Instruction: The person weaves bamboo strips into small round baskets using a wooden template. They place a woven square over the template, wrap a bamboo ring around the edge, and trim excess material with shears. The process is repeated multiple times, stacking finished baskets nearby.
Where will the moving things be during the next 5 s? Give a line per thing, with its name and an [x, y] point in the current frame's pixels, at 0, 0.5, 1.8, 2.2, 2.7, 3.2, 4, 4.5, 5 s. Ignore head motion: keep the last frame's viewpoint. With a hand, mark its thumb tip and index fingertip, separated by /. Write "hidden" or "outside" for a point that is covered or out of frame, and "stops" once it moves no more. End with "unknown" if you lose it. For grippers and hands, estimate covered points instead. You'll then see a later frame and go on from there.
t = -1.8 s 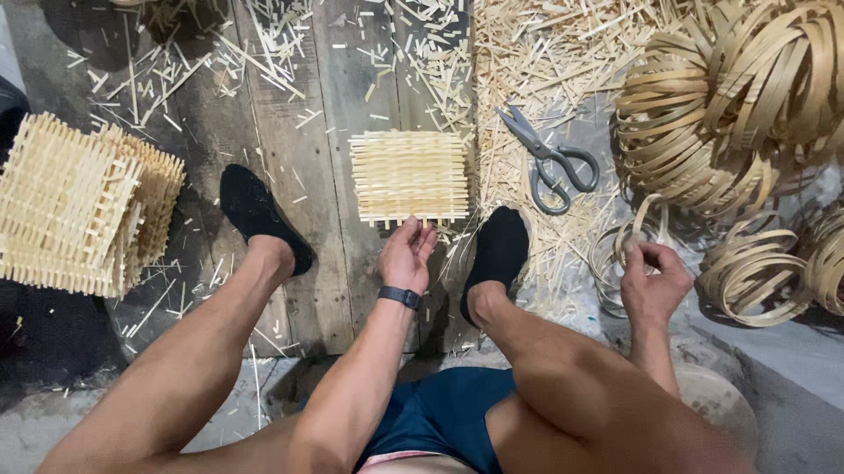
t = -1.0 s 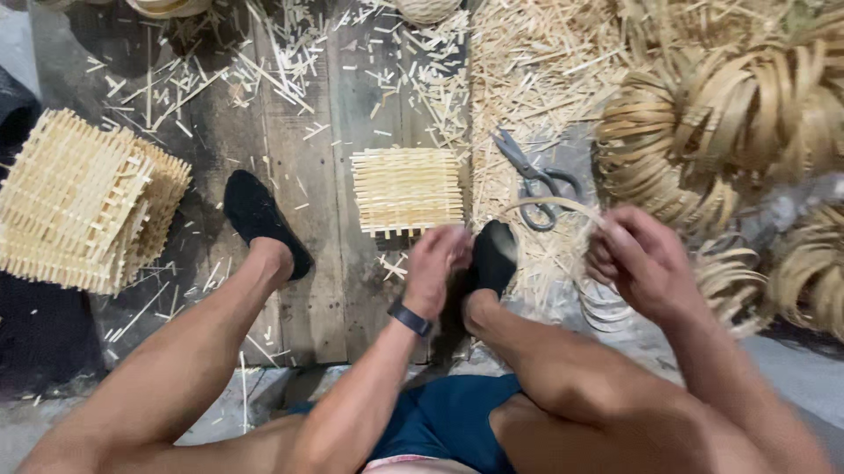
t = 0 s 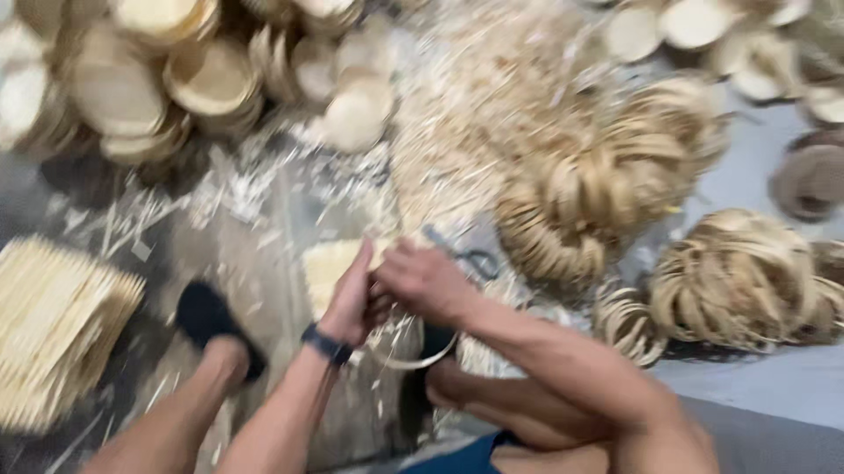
thin bamboo ring: [411, 323] hidden [364, 269] [364, 270] [363, 271] [365, 270] [364, 279] stops
left hand: [362, 238]/[368, 287] [354, 237]/[367, 259] [327, 239]/[325, 249] [331, 268]/[326, 267] [332, 277]/[326, 270] [334, 276]/[326, 271] [360, 244]/[357, 245] stops
right hand: [387, 294]/[387, 278] [375, 262]/[385, 249] [400, 249]/[396, 251] [394, 262]/[398, 258] [394, 265]/[399, 260] [396, 264]/[400, 260] [391, 267]/[398, 266] [364, 305]/[363, 319] [377, 299]/[371, 312]

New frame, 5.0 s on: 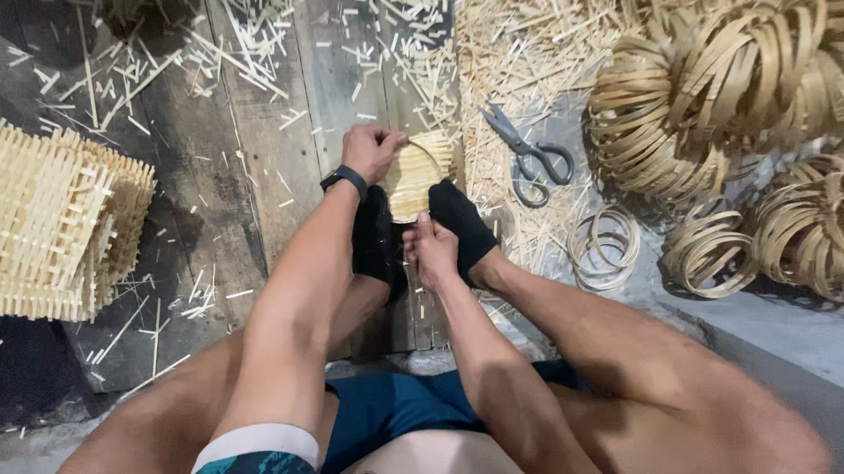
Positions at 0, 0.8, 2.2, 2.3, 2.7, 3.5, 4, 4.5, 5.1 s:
thin bamboo ring: [406, 182] [399, 182] [410, 191] [401, 178] [389, 153] [404, 166] [410, 165] [416, 171] [411, 174]
woven bamboo square: [410, 178] [401, 177] [422, 197] [412, 179] [395, 136] [403, 153] [410, 149] [418, 155] [415, 157]
grey-handled shears: [524, 151] [524, 151] [536, 175] [533, 160] [526, 169] [488, 181] [481, 168] [473, 166] [469, 168]
round wooden template with block handle: hidden hidden [414, 183] [401, 175] [393, 155] [408, 168] [414, 167] [418, 172] [413, 177]
left hand: [403, 132]/[395, 137] [394, 136]/[386, 136] [393, 219]/[404, 205] [391, 215]/[391, 198] [414, 176]/[371, 129] [419, 192]/[396, 139] [433, 189]/[402, 140] [431, 190]/[409, 150] [408, 206]/[423, 160]
right hand: [421, 210]/[412, 224] [431, 140]/[435, 149] [546, 204]/[556, 189] [539, 199]/[552, 174] [527, 200]/[535, 189] [481, 198]/[504, 191] [494, 182]/[510, 168] [487, 180]/[504, 162] [486, 183]/[501, 165]

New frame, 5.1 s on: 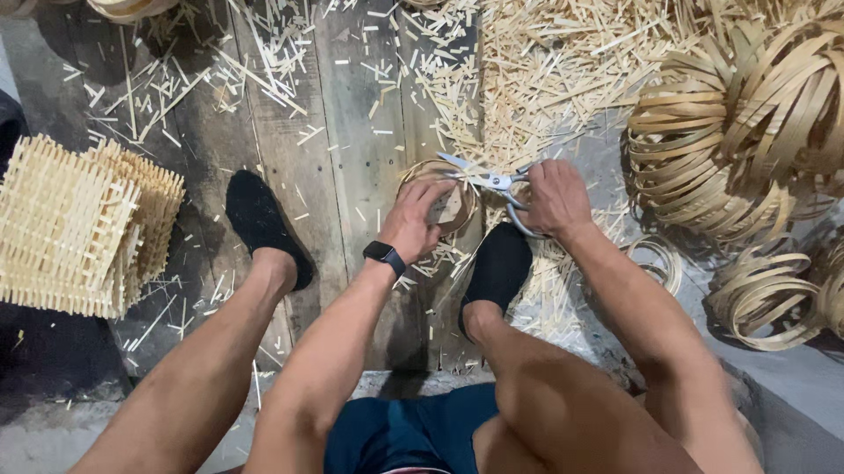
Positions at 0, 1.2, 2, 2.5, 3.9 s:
grey-handled shears: [501, 184] [505, 187] [492, 195] [493, 191] [565, 162]
round wooden template with block handle: [439, 200] [422, 203] [428, 209] [428, 207] [438, 207]
left hand: [432, 229]/[450, 184] [440, 222]/[432, 184] [427, 228]/[440, 188] [443, 228]/[453, 198] [405, 220]/[417, 212]
right hand: [520, 200]/[538, 181] [523, 201]/[543, 184] [515, 204]/[526, 188] [515, 202]/[530, 187] [473, 218]/[473, 221]

